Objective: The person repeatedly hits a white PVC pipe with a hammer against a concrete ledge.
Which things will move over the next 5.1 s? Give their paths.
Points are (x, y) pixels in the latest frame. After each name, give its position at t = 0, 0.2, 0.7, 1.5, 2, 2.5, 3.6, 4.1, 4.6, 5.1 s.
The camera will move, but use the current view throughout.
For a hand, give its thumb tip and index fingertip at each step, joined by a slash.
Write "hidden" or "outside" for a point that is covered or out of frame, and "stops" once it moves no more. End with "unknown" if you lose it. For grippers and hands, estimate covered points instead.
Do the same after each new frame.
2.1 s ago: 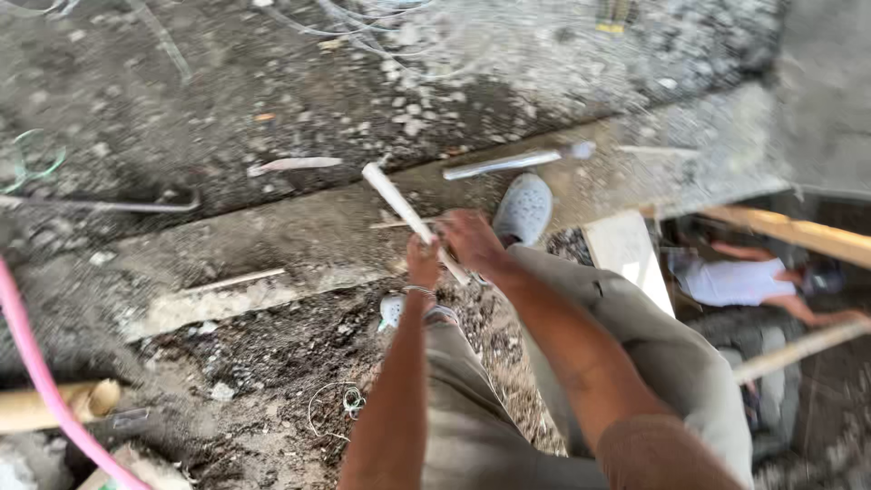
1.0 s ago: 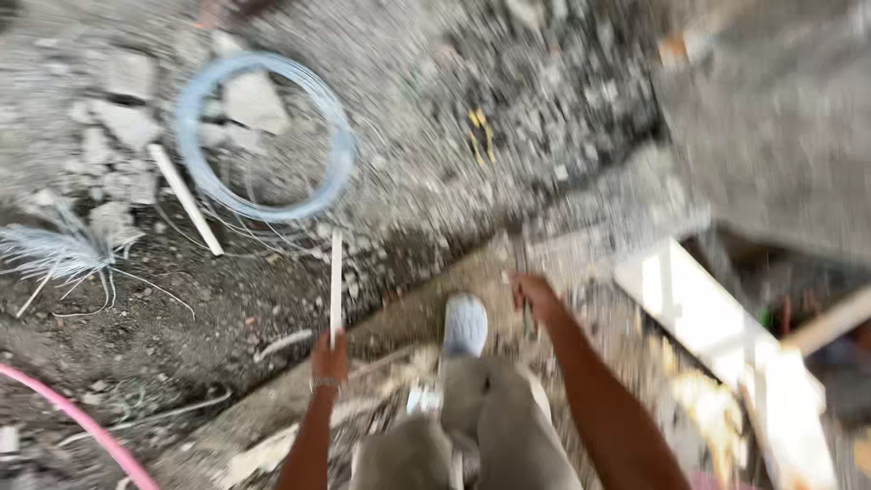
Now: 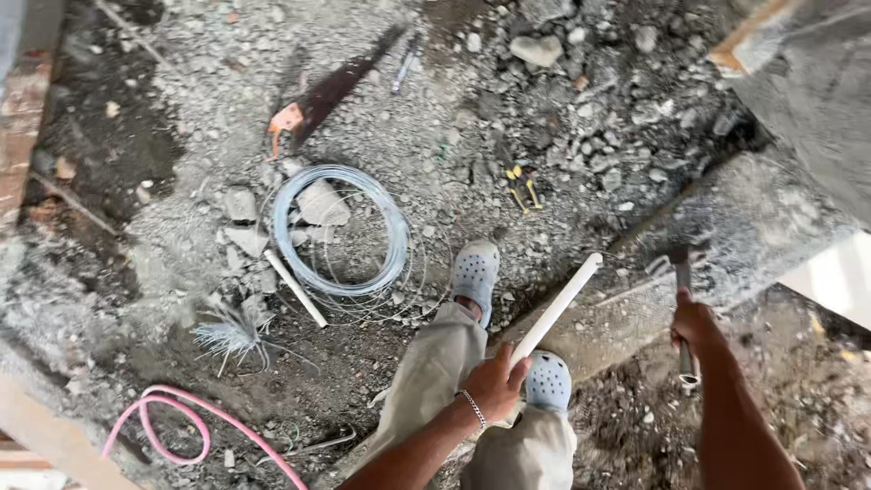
white PVC pipe: (542, 324) (551, 341) (585, 212) (499, 256) (532, 249) (546, 263) (537, 259) (540, 263) (572, 263) (579, 267)
steel claw hammer: (685, 306) (673, 316) (603, 343) (701, 412) (604, 389) (584, 440) (571, 377) (521, 378) (650, 353) (672, 359)
left hand: (528, 362)/(511, 349) (524, 378)/(509, 364) (580, 235)/(574, 207) (516, 301)/(506, 271) (548, 294)/(543, 262) (557, 304)/(547, 279) (561, 303)/(545, 281) (567, 306)/(556, 280) (594, 299)/(584, 274) (599, 302)/(584, 280)
right hand: (684, 290)/(672, 324) (676, 310)/(663, 335) (590, 348)/(582, 363) (706, 403)/(706, 408) (597, 385)/(604, 381) (581, 432)/(584, 413) (578, 377)/(602, 369) (521, 386)/(532, 373) (673, 336)/(648, 344) (685, 342)/(672, 349)

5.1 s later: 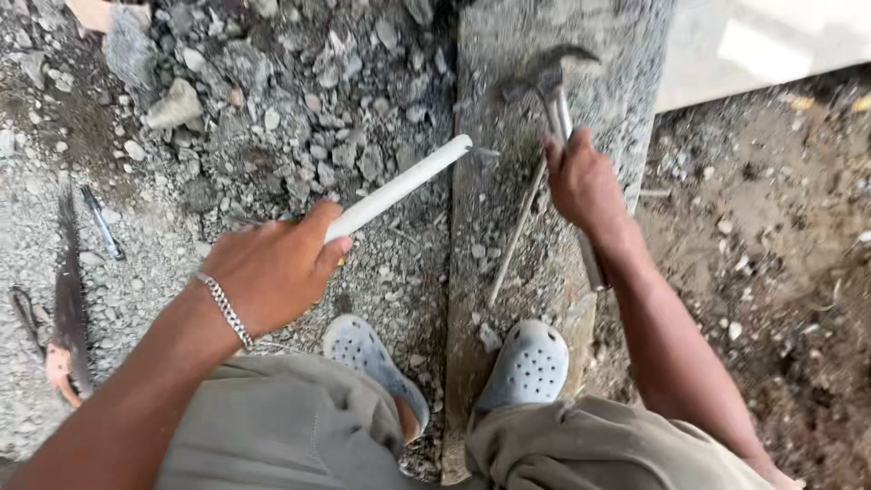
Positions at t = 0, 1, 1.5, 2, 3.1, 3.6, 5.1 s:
white PVC pipe: (359, 214) (412, 176) (441, 188) (426, 177) (447, 198) (353, 221) (445, 200)
steel claw hammer: (570, 166) (644, 228) (549, 265) (569, 256) (598, 281) (529, 333) (635, 297)
left hand: (339, 243)/(327, 235) (441, 179)/(415, 172) (454, 187)/(453, 161) (452, 180)/(444, 184) (466, 198)/(445, 205) (367, 221)/(341, 242) (456, 203)/(429, 219)
right hand: (555, 143)/(567, 157) (656, 218)/(620, 218) (569, 242)/(531, 264) (603, 251)/(549, 266) (610, 246)/(581, 285) (521, 315)/(528, 353) (626, 278)/(619, 299)

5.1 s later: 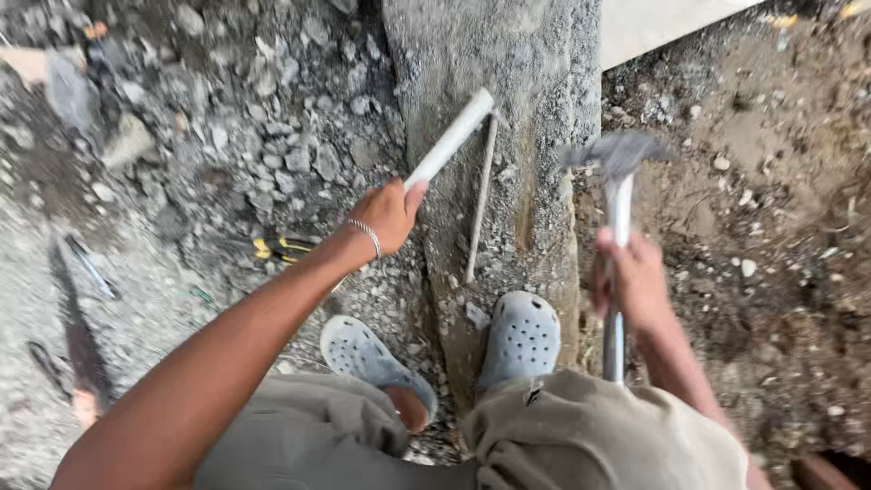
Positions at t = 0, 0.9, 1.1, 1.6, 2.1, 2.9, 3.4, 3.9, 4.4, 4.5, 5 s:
white PVC pipe: (412, 184) (386, 188) (389, 181) (384, 185) (352, 189) (346, 172) (346, 172) (416, 180) (376, 222) (372, 221) (339, 226)
steel claw hammer: (616, 252) (573, 227) (577, 219) (572, 216) (555, 229) (542, 199) (509, 222) (554, 179) (564, 213) (562, 210) (569, 255)
left hand: (422, 184)/(402, 205) (390, 194)/(378, 200) (395, 190)/(382, 189) (391, 196)/(377, 199) (364, 198)/(350, 174) (367, 173)/(347, 164) (370, 172)/(354, 164) (428, 182)/(407, 181) (370, 221)/(371, 213) (363, 223)/(366, 215) (366, 218)/(349, 217)
right hand: (604, 234)/(602, 256) (557, 200)/(567, 221) (556, 199)/(570, 217) (552, 192)/(572, 221) (545, 205)/(561, 207) (523, 212)/(517, 214) (501, 213)/(502, 229) (454, 212)/(460, 225) (461, 210)/(478, 214) (457, 209)/(475, 212) (550, 247)/(573, 253)

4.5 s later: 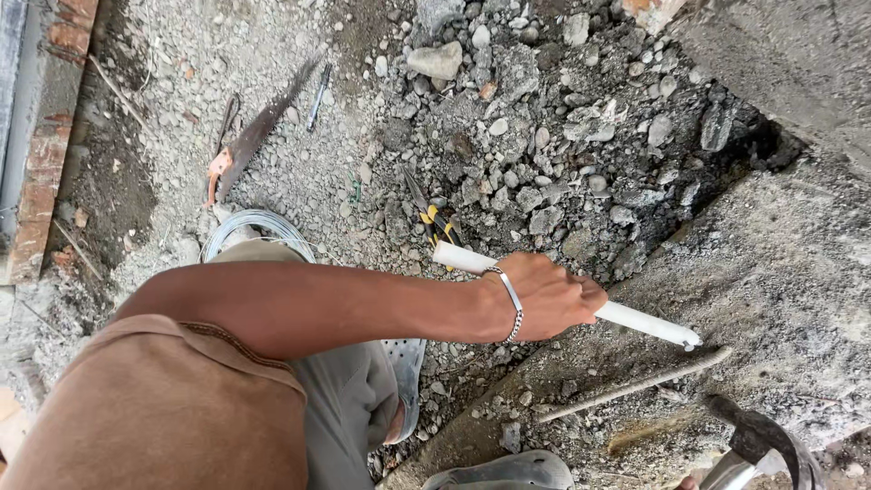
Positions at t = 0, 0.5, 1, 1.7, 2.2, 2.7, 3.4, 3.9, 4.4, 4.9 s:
white PVC pipe: (572, 299) (550, 279) (569, 250) (576, 260) (574, 264) (570, 265) (571, 263) (572, 253) (567, 248) (573, 255)
steel claw hammer: (729, 471) outside outside (703, 484) (646, 440) (627, 419) outside outside outside (684, 471)
left hand: (566, 295)/(571, 288) (582, 303)/(560, 277) (592, 285)/(568, 260) (601, 295)/(587, 253) (601, 296)/(590, 251) (599, 295)/(583, 254) (602, 294)/(586, 254) stops
right hand: (630, 353)/(636, 368) (670, 472)/outside outside (697, 479)/(678, 462) (653, 430)/(632, 433) (639, 414)/(612, 417) outside/(679, 489) outside/(679, 473) outside/(677, 467) (694, 448)/(663, 432)

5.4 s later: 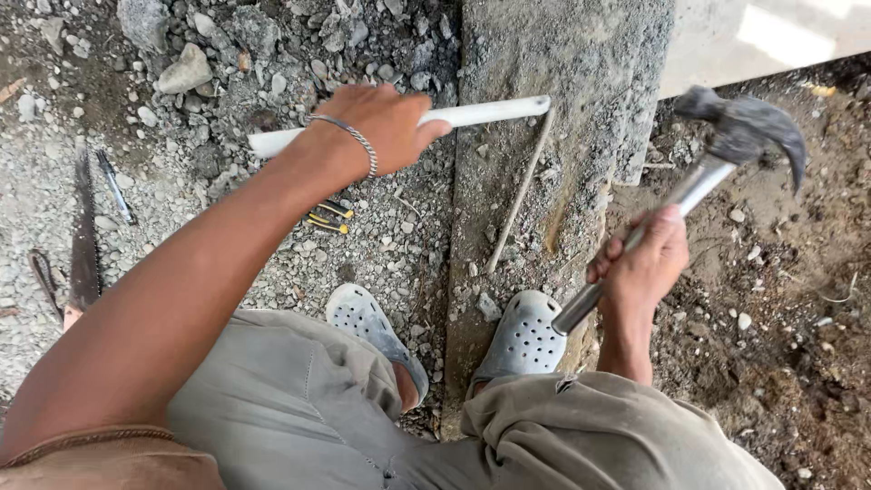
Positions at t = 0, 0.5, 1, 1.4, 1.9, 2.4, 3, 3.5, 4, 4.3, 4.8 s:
white PVC pipe: (406, 124) (411, 133) (419, 132) (420, 136) (428, 130) (434, 128) (390, 119) (432, 115) (416, 114) (419, 110) (429, 124)
steel claw hammer: (660, 220) (586, 235) (546, 244) (546, 245) (553, 241) (607, 228) (617, 246) (600, 230) (611, 226) (600, 232) (595, 199)
left hand: (440, 127)/(410, 125) (447, 142)/(419, 117) (456, 146)/(433, 122) (459, 145)/(440, 131) (451, 127)/(441, 131) (449, 124)/(439, 131) (405, 143)/(379, 118) (447, 118)/(417, 123) (436, 122)/(401, 132) (438, 119)/(407, 127) (457, 126)/(413, 132)
right hand: (672, 207)/(632, 221) (566, 219)/(551, 233) (553, 233)/(537, 249) (555, 237)/(544, 254) (555, 228)/(537, 245) (578, 233)/(556, 245) (591, 253)/(599, 242) (606, 222)/(575, 236) (620, 218)/(586, 234) (607, 221)/(574, 238) (597, 177)/(583, 198)

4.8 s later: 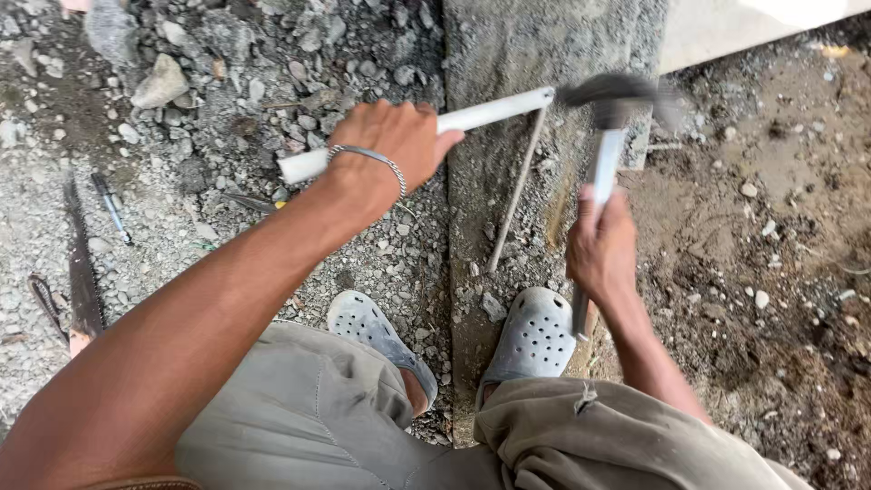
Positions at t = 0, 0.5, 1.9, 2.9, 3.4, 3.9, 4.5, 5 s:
white PVC pipe: (425, 131) (426, 133) (424, 145) (415, 138) (397, 139) (400, 148) (415, 141) (407, 133)
steel claw hammer: (599, 201) (602, 189) (677, 181) (622, 193) (642, 178) (641, 192) (584, 208) (641, 191)
left hand: (454, 132)/(408, 139) (461, 134)/(413, 141) (454, 147)/(411, 158) (451, 142)/(412, 150) (439, 138)/(406, 142) (438, 157)/(389, 161) (454, 151)/(415, 148) (449, 143)/(407, 151)
right hand: (601, 179)/(586, 200) (612, 186)/(606, 195) (643, 178)/(628, 174) (606, 190)/(586, 204) (648, 169)/(621, 188) (623, 190)/(605, 197) (581, 196)/(569, 219) (636, 196)/(616, 196)

